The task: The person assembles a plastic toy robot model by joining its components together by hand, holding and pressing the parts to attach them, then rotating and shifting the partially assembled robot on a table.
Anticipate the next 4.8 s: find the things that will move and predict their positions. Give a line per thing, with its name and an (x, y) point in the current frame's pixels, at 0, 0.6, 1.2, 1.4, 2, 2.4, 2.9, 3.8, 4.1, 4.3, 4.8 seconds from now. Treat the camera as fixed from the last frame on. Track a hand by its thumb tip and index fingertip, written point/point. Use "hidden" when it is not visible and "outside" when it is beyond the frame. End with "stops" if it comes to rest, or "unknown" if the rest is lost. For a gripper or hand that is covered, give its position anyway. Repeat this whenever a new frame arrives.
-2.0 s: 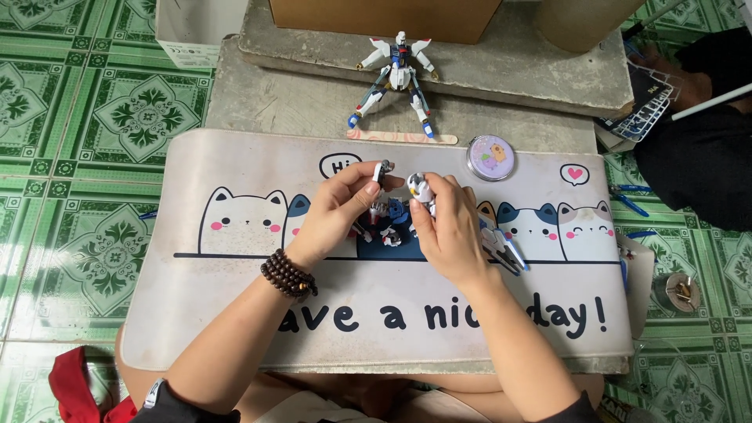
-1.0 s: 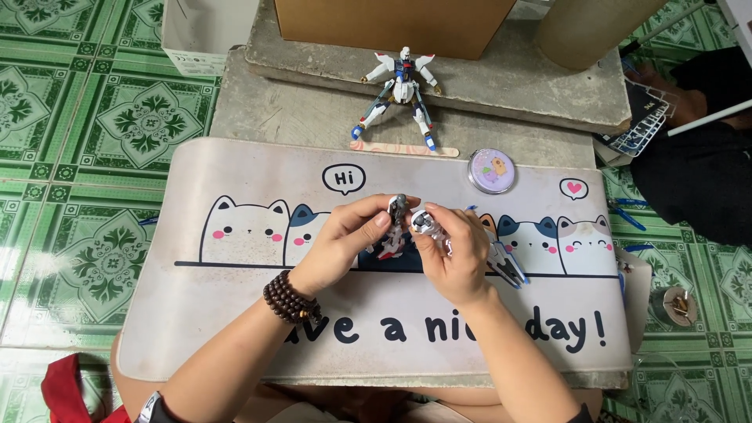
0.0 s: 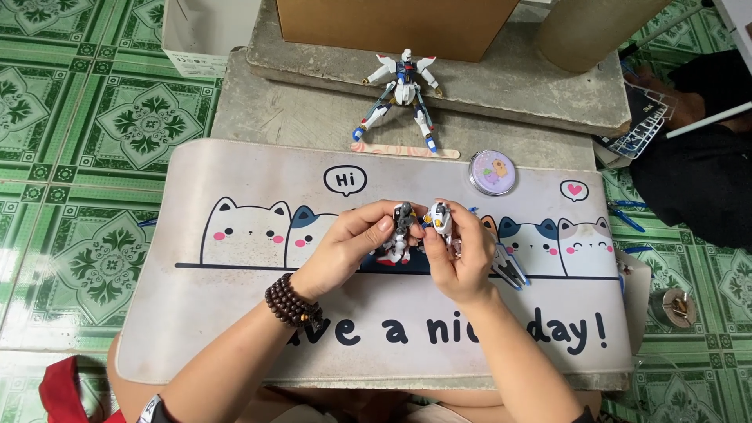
white and grey robot leg with red foot: (399, 231) (391, 227) (401, 244) (402, 246) (397, 240) (397, 235) (400, 237) (402, 239) (402, 238) (394, 240) (371, 229)
white robot leg with yellow detail: (442, 222) (436, 232) (447, 260) (446, 261) (443, 222) (444, 230) (443, 231) (440, 237) (439, 236) (438, 237) (434, 205)
left hand: (386, 217)/(413, 213) (385, 219)/(412, 207) (388, 248)/(421, 233) (391, 252)/(423, 237) (390, 248)/(415, 232) (390, 242)/(413, 224) (398, 252)/(414, 229) (405, 254)/(417, 229) (400, 249)/(419, 230) (391, 234)/(418, 228) (366, 205)/(402, 204)
right hand: (430, 228)/(441, 203) (423, 229)/(438, 209) (419, 242)/(447, 236) (417, 247)/(446, 240) (428, 222)/(445, 202) (425, 224)/(446, 206) (427, 230)/(446, 212) (421, 234)/(441, 216) (425, 232)/(442, 217) (424, 229)/(441, 214) (422, 209)/(435, 192)

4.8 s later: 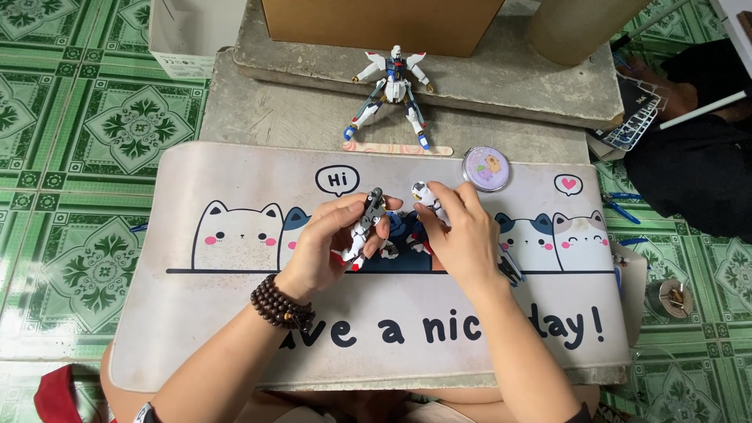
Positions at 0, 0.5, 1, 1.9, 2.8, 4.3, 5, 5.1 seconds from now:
white and grey robot leg with red foot: (365, 227) (371, 232) (387, 240) (403, 227) (401, 231) stops
left hand: (359, 203)/(396, 201) (371, 206)/(403, 212) (388, 223)/(406, 237) (402, 233)/(411, 225) (410, 237)/(414, 222) (409, 236)/(414, 214) (409, 242)/(421, 220) (410, 245)/(424, 225)
right hand: (417, 206)/(430, 188) (421, 211)/(423, 190) (426, 214)/(415, 209) (421, 222)/(422, 223) (421, 223)/(425, 233) (428, 206)/(427, 248) (461, 217)/(450, 257) (462, 221)/(448, 261)

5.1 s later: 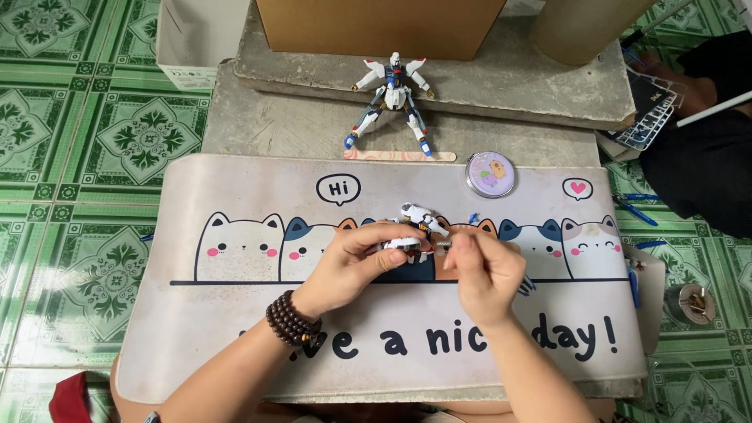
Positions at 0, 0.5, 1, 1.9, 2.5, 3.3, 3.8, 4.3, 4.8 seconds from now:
left hand: (406, 256)/(420, 235) (413, 269)/(431, 251) (414, 266)/(430, 248) (404, 252)/(410, 228) (397, 245)/(402, 228) (398, 241)/(397, 228) (399, 250)/(402, 235) (391, 253)/(399, 244) (390, 253)/(395, 245)
right hand: (458, 231)/(446, 271) (446, 254)/(435, 285) (434, 259)/(432, 277) (425, 223)/(433, 263) (421, 221)/(426, 257) (425, 218)/(420, 254) (427, 237)/(409, 238) (415, 246)/(407, 242) (410, 244)/(407, 240)

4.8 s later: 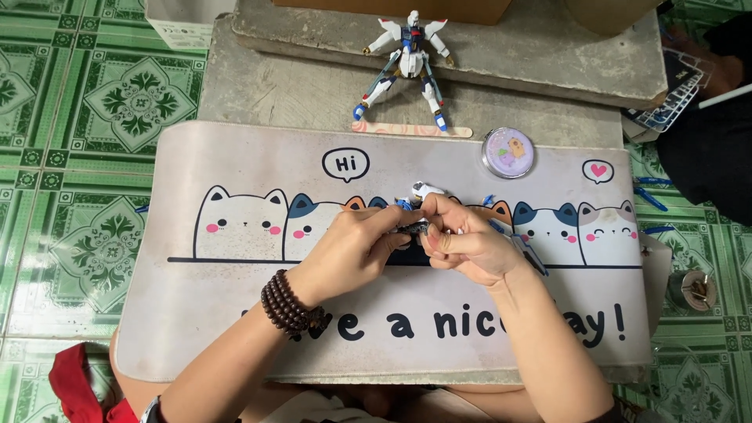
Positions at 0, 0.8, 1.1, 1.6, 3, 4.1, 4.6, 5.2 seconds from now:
white and grey robot leg with red foot: (414, 229) (419, 234) (419, 238) (418, 239) (397, 218) (410, 223) (421, 225) (428, 219)
left hand: (406, 235)/(411, 227) (418, 247)/(430, 219) (418, 244)/(430, 218) (419, 241)/(423, 222) (394, 203)/(420, 192) (417, 221)/(422, 188) (422, 227)/(428, 190) (425, 230)/(435, 192)
right hand: (425, 225)/(422, 221) (434, 213)/(431, 243) (427, 222)/(440, 265) (424, 234)/(427, 265) (430, 208)/(425, 208) (416, 225)/(425, 203) (426, 228)/(428, 203) (427, 228)/(436, 208)

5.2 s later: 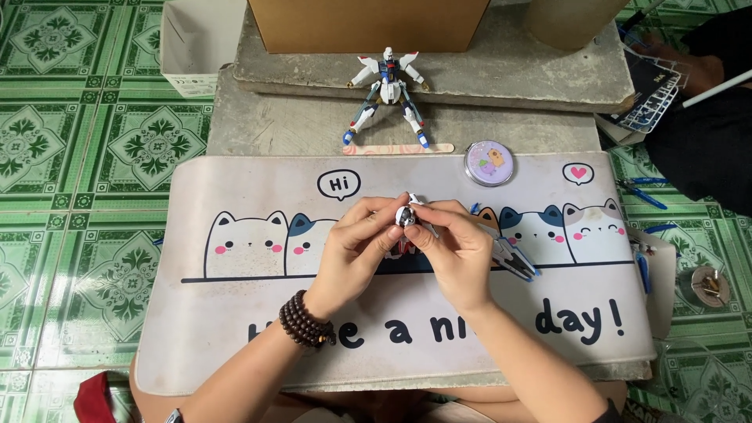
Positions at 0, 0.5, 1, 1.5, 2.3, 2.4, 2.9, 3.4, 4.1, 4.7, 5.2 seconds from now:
white and grey robot leg with red foot: (404, 221) (410, 225) (401, 222) (400, 233) (407, 248) (407, 246) (404, 239) (397, 232) (402, 231) (402, 240) (409, 253)
left hand: (402, 230)/(407, 195) (408, 241)/(415, 210) (393, 230)/(405, 204) (386, 230)/(410, 216) (393, 249)/(421, 233) (391, 248)/(419, 222) (404, 246)/(408, 228) (408, 241)/(407, 216) (407, 235)/(411, 221) (398, 245)/(409, 223) (396, 254)/(413, 239)
right hand: (405, 229)/(411, 211) (403, 230)/(419, 223) (407, 230)/(402, 218) (398, 240)/(386, 226) (404, 252)/(400, 228) (403, 249)/(399, 224) (395, 244)/(405, 220) (407, 235)/(406, 219) (406, 234)/(406, 220) (408, 245)/(400, 225) (409, 258)/(395, 241)

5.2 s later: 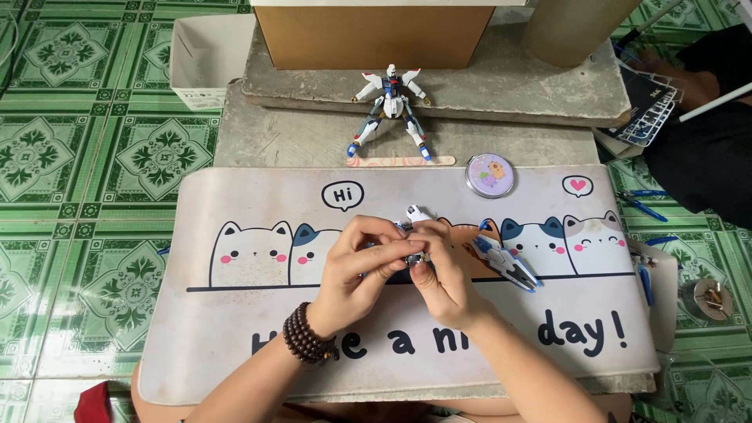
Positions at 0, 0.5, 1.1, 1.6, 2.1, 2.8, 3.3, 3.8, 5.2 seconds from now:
white and grey robot leg with red foot: (416, 257) (429, 274) (427, 282) (424, 277) (423, 282) (402, 249) (409, 257) (411, 246) (334, 219)
left hand: (404, 258)/(420, 243) (422, 281)/(437, 260) (421, 285)/(433, 270) (421, 281)/(429, 261) (425, 285)/(425, 272) (381, 231)/(401, 234) (387, 237)/(402, 227) (405, 247)/(413, 234) (308, 189)/(342, 183)
right hand: (416, 262)/(402, 246) (439, 274)/(409, 252) (436, 281)/(403, 265) (433, 277)/(403, 266) (422, 281)/(405, 278) (414, 244)/(393, 224) (417, 241)/(401, 231) (403, 244)/(408, 224) (391, 257)/(382, 234)

